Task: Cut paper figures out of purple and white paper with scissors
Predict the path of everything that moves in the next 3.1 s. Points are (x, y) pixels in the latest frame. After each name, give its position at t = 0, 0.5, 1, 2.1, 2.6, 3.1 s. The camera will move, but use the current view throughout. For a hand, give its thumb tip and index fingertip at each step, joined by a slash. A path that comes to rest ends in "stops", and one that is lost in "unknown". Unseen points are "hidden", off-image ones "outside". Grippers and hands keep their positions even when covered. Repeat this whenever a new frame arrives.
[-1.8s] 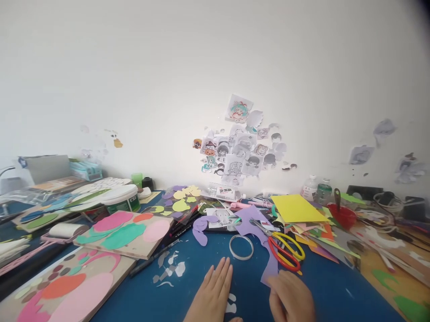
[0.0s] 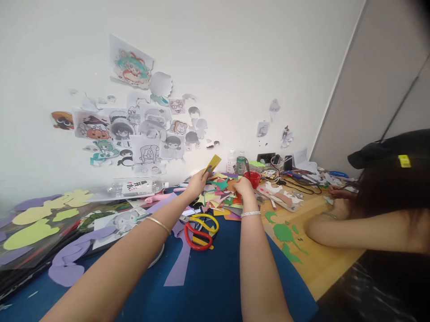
stack of colored paper with yellow top sheet: (212, 165) (219, 175) (220, 175) (214, 170) (224, 175) (223, 173)
left hand: (208, 172)/(211, 170) (223, 186)/(224, 177) (219, 180)/(223, 178) (208, 176)/(211, 166) (223, 185)/(223, 172) (215, 179)/(216, 171)
right hand: (233, 182)/(235, 184) (228, 174)/(225, 171) (230, 179)/(228, 180) (234, 182)/(235, 183) (233, 172)/(229, 171) unknown

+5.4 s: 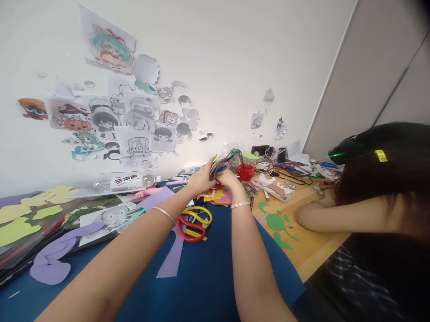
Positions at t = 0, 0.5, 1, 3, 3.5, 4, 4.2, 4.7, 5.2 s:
stack of colored paper with yellow top sheet: (222, 164) (214, 160) (208, 155) (205, 181) stops
white paper scrap with cutout holes: hidden (219, 179) (217, 180) (229, 219) (165, 264) (137, 315) (145, 312) (148, 309) (152, 306)
left hand: (216, 179)/(215, 156) (207, 173)/(203, 153) (202, 168)/(196, 151) unknown
right hand: (212, 174)/(212, 175) (226, 176)/(227, 176) (223, 176)/(224, 176) (222, 160)/(221, 157) (205, 195)/(201, 202) (162, 314)/(168, 300) (167, 312)/(168, 303) (170, 301)/(167, 299) (169, 301)/(167, 299)

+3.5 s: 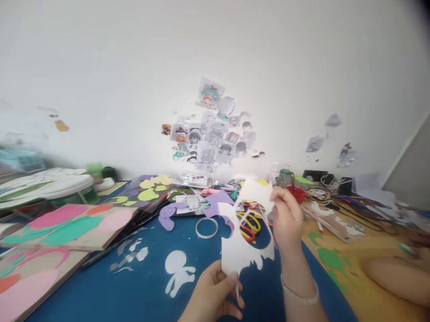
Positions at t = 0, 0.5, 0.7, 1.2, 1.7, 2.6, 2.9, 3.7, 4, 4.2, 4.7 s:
white paper scrap with cutout holes: (245, 234) (215, 265) (216, 268) (218, 268) (220, 268) (224, 280) (221, 284) (226, 275) (218, 279) (222, 277) (228, 278)
white paper doll figure: (179, 272) (179, 272) (178, 271) (178, 273) (181, 268) (174, 270) (166, 280) (164, 292) (171, 290) (204, 299) (214, 301)
left hand: (245, 268)/(238, 276) (194, 286)/(194, 285) (181, 289)/(181, 264) (161, 275)/(176, 267) (175, 274)/(182, 269) (171, 273)/(176, 267) (166, 278)/(169, 268) (164, 285)/(167, 274) (172, 275)/(171, 262) (202, 287)/(206, 266) (200, 309)/(207, 277)
right hand: (275, 199)/(272, 203) (225, 276)/(228, 269) (228, 276)/(228, 271) (230, 269)/(228, 268) (230, 269)/(228, 267) (232, 271)/(225, 265) (216, 317)/(205, 291) (225, 272)/(219, 278) (211, 318)/(206, 289) (220, 290)/(214, 272) (228, 290)/(219, 280)

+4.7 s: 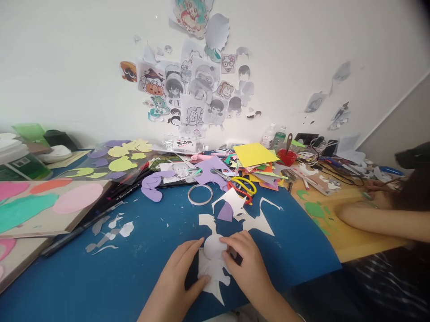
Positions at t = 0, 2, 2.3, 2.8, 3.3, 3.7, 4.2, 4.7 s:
stack of colored paper with yellow top sheet: (255, 156) (255, 156) (255, 156) (255, 156) (255, 156) (263, 151) (266, 143) (261, 139)
white paper scrap with cutout holes: (225, 237) (234, 211) (258, 147) (250, 146) (250, 146) (250, 143) hidden hidden
white paper doll figure: (215, 261) hidden hidden hidden (188, 235) hidden hidden hidden
right hand: (228, 250)/(218, 243) (253, 215)/(245, 206) (272, 150)/(264, 148) (273, 154)/(283, 147) (281, 159)/(282, 165) (281, 154)/(278, 154) (283, 156)/(282, 156) (273, 160)/(270, 160)

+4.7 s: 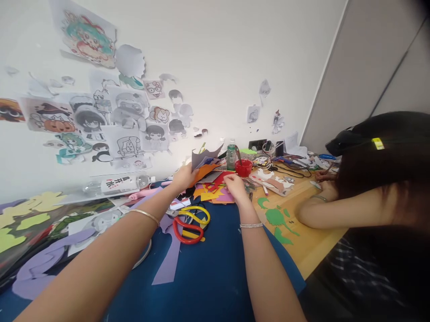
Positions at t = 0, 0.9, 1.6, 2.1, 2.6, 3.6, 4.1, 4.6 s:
stack of colored paper with yellow top sheet: (205, 161) (195, 160) (210, 169) (199, 157) (193, 152) (200, 181) stops
translucent white sheet with cutout holes: hidden (213, 177) (213, 181) (216, 175) (228, 162) (204, 314) outside outside
left hand: (198, 168)/(198, 163) (187, 163)/(187, 162) (206, 179)/(204, 169) (189, 162)/(189, 159) (184, 160)/(184, 155) unknown
right hand: (224, 179)/(222, 180) (224, 177)/(222, 179) (217, 171)/(214, 171) (220, 180)/(219, 170) (236, 168)/(237, 170) (173, 252)/(163, 258) (148, 265)/(147, 270) (141, 279)/(138, 286)

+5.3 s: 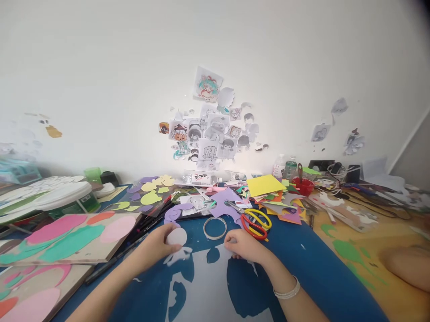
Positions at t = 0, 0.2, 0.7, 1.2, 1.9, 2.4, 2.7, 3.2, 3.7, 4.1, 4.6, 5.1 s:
white paper doll figure: (178, 246) (206, 285) (212, 292) (213, 305) (208, 288) outside (209, 294) (210, 296) (213, 295) (213, 296) (209, 296) (209, 296)
translucent white sheet with cutout holes: (212, 286) (220, 289) (226, 299) (225, 299) (223, 290) (225, 298) (224, 301) (224, 301) (224, 300) (219, 294) stops
left hand: (182, 247)/(182, 236) (205, 279)/(204, 256) (209, 279)/(206, 258) (203, 274)/(209, 259) (207, 252)/(204, 246) (209, 270)/(208, 259) (209, 259)/(207, 252) (208, 262)/(208, 257) (208, 277)/(211, 259) (210, 303)/(210, 265) (202, 229)/(207, 216) (208, 228)/(211, 230)
right hand: (227, 245)/(226, 249) (227, 245)/(226, 249) (227, 246)/(226, 250) (227, 246)/(226, 250) (227, 247)/(226, 251) (228, 247)/(226, 251) (226, 246)/(226, 251) (226, 245)/(226, 251) (226, 246)/(226, 252) (230, 236)/(228, 239) (220, 233)/(220, 234) (219, 220)/(217, 224)

